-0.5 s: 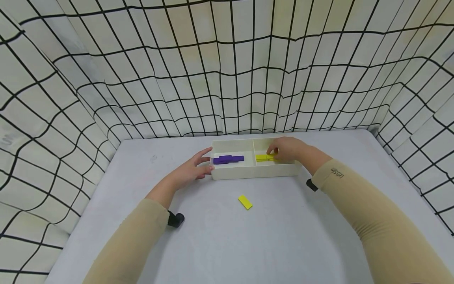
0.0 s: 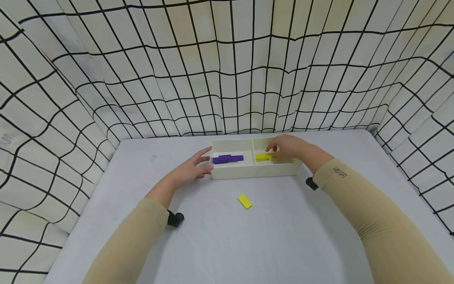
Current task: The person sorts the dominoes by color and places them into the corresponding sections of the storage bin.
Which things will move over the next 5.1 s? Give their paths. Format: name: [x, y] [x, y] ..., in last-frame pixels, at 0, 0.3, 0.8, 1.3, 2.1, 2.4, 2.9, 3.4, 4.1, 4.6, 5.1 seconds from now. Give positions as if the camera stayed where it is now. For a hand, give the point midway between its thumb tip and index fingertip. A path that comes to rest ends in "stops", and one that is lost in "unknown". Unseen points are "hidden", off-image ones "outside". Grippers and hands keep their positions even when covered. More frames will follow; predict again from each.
yellow domino: [245, 202] [245, 202] [245, 202] [245, 202] [245, 202] [245, 202] [245, 202] [244, 201] [248, 200] [248, 200] [253, 191]
right hand: [260, 154] [260, 154] [261, 153] [260, 160] [248, 188] [241, 193] [234, 200] [234, 202] [237, 201] [238, 201] [243, 192]

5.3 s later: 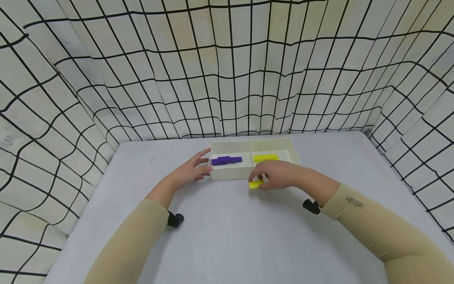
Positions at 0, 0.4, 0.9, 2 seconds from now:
yellow domino: [256, 184] [266, 163] [267, 155] [262, 157]
right hand: [246, 186] [255, 165] [256, 156] [253, 157]

